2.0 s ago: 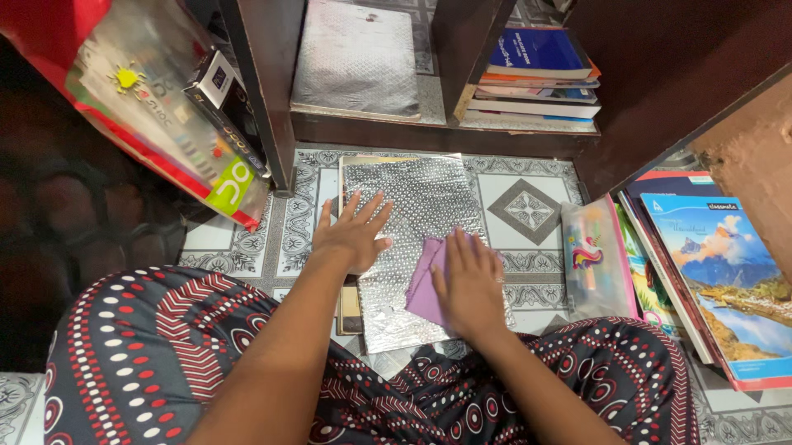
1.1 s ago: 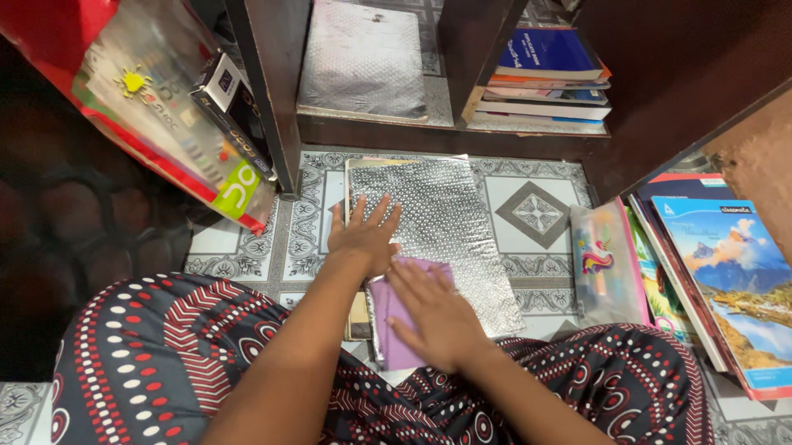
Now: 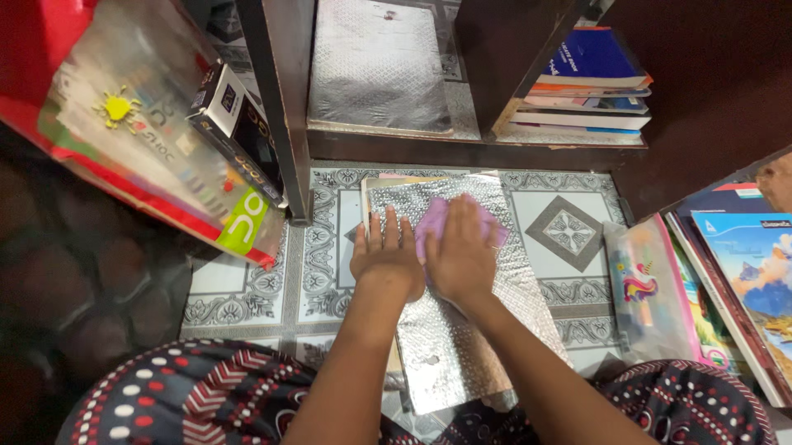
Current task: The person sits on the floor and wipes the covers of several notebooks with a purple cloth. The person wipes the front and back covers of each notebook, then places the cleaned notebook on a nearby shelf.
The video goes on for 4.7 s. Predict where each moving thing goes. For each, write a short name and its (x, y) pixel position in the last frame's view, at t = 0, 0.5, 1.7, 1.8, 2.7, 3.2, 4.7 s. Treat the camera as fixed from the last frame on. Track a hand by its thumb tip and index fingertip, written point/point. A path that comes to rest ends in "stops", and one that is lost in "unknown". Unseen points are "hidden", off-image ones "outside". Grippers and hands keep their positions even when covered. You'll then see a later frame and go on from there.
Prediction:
purple cloth: (453, 225) (478, 218) (501, 297) (511, 297) (455, 253) (484, 233) (458, 284)
left hand: (416, 256)/(403, 216) (410, 260)/(407, 210) (414, 279)/(414, 231) (416, 280)/(413, 228) (419, 266)/(414, 219) (419, 267)/(416, 212) (426, 256)/(416, 212)
right hand: (430, 231)/(455, 197) (475, 210)/(494, 175) (493, 303)/(510, 258) (509, 285)/(536, 245) (438, 260)/(455, 224) (484, 225)/(503, 188) (454, 278)/(471, 236)

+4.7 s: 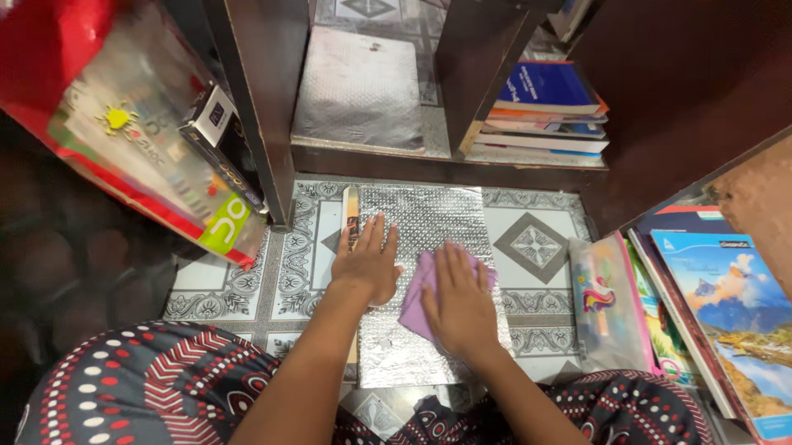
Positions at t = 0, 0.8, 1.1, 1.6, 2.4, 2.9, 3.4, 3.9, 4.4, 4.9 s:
purple cloth: (431, 292) (439, 223) (437, 258) (421, 265) (466, 213) (430, 227) (379, 239) (476, 283) (454, 272) (422, 341)
left hand: (401, 264)/(394, 222) (403, 264)/(396, 224) (405, 261)/(399, 219) (458, 314)/(444, 262) (494, 238)/(491, 203) (462, 253)/(451, 217) (412, 265)/(399, 228) (487, 281)/(485, 239) (390, 262)/(399, 231) (386, 275)/(399, 236)
right hand: (426, 286)/(445, 246) (430, 220)/(449, 188) (430, 256)/(454, 220) (476, 287)/(482, 245) (471, 274)/(497, 240) (484, 262)/(495, 236) (503, 258)/(498, 242) (496, 266)/(502, 238) (440, 297)/(451, 258) (440, 375)/(410, 330)

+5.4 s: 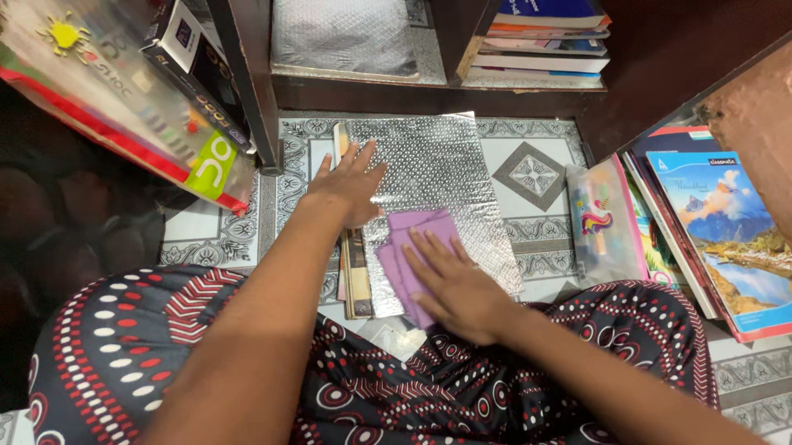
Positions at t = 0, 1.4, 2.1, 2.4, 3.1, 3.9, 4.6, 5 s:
purple cloth: (416, 257) (395, 142) (418, 213) (409, 222) (441, 218) (635, 89) (484, 151) (413, 161)
silver foil-covered notebook: (428, 213) (440, 216) (436, 215) (430, 213) (459, 212) (539, 152) (434, 216) (440, 216)
left hand: (381, 213)/(384, 164) (351, 179)/(359, 137) (362, 141)/(337, 116) (383, 148)/(338, 132) (391, 137)/(391, 145) (415, 135)/(359, 106) (325, 161)/(328, 139) (330, 168)/(335, 151)
right hand: (416, 298)/(409, 245) (376, 181)/(383, 137) (400, 252)/(409, 207) (386, 263)/(398, 216) (403, 257)/(438, 208) (600, 146)/(588, 91) (496, 171)/(485, 134) (401, 196)/(392, 164)

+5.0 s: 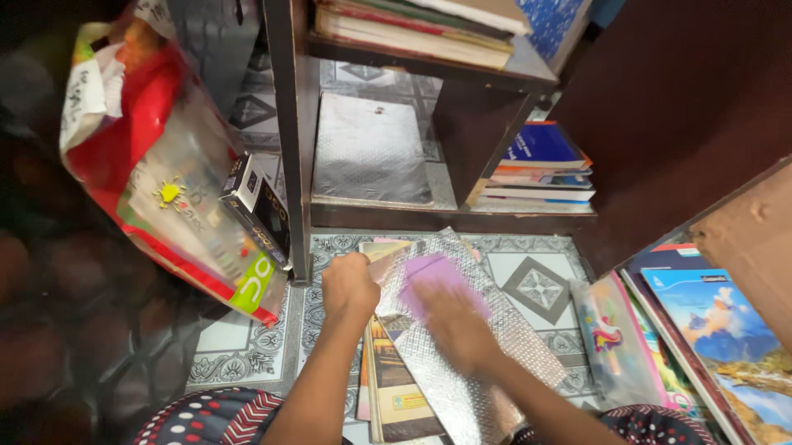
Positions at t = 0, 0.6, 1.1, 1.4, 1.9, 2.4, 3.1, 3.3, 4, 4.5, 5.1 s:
purple cloth: (438, 284) (412, 267) (419, 325) (509, 316) (528, 361) (475, 396) (508, 330) (447, 365) (412, 289) (461, 287) (473, 349)
left hand: (361, 287)/(367, 271) (358, 286)/(369, 267) (359, 286)/(368, 270) (349, 290)/(353, 277) (433, 338)/(429, 294) (429, 338)/(420, 290) (418, 356)/(410, 288) (410, 349)/(403, 270) (377, 295)/(399, 275) (367, 296)/(384, 258) (400, 292)/(383, 257)
right hand: (428, 317)/(419, 286) (406, 289)/(397, 265) (421, 358)/(408, 316) (501, 333)/(500, 293) (486, 360)/(493, 327) (456, 401)/(465, 341) (500, 321)/(531, 305) (444, 357)/(461, 313) (397, 286)/(425, 252) (452, 277)/(481, 250) (468, 342)/(483, 296)

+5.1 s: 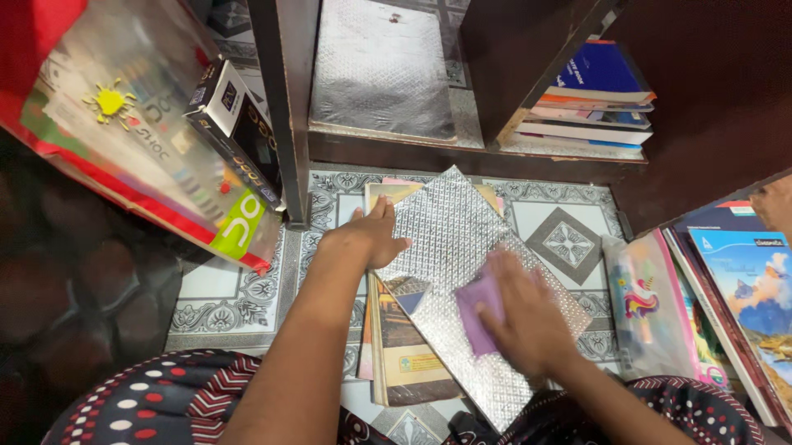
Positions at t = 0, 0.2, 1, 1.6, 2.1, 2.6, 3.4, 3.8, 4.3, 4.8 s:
purple cloth: (485, 309) (493, 265) (461, 304) (494, 323) (528, 301) (505, 280) (446, 241) (444, 221) (425, 222) (406, 229)
left hand: (405, 243)/(387, 202) (415, 264)/(387, 204) (411, 317)/(390, 212) (414, 292)/(427, 206) (427, 286)/(421, 237) (421, 287)/(403, 220) (422, 306)/(390, 214) (385, 240)/(374, 196) (370, 234)/(380, 188) (388, 223)/(382, 167)
right hand: (480, 301)/(499, 251) (492, 252)/(528, 230) (451, 297)/(483, 255) (487, 322)/(516, 277) (528, 293)/(563, 265) (501, 274)/(533, 235) (434, 236)/(466, 197) (435, 214)/(460, 177) (423, 222)/(437, 182) (394, 232)/(409, 187)

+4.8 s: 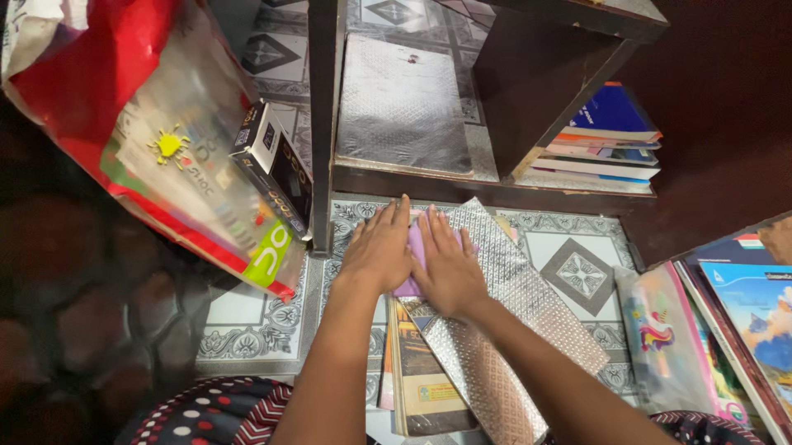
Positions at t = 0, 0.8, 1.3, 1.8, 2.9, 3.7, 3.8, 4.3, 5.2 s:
purple cloth: (421, 255) (486, 376) (472, 402) (485, 379) (516, 361) (513, 296) (499, 276) (480, 255) (616, 327)
silver foil-covered notebook: (490, 319) (487, 316) (484, 313) (484, 318) (485, 324) (478, 324) (478, 320) (474, 319) (488, 322)
left hand: (404, 248)/(400, 194) (433, 335)/(428, 244) (430, 322)/(422, 250) (425, 319)/(418, 255) (423, 312)/(426, 261) (439, 315)/(417, 252) (442, 324)/(416, 251) (442, 321)/(416, 247) (410, 306)/(411, 254)
right hand: (409, 257)/(424, 213) (483, 373)/(478, 315) (471, 402)/(466, 336) (480, 383)/(488, 319) (507, 366)/(528, 312) (514, 288)/(537, 256) (497, 269)/(526, 240) (478, 253)/(495, 216) (531, 300)/(546, 289)

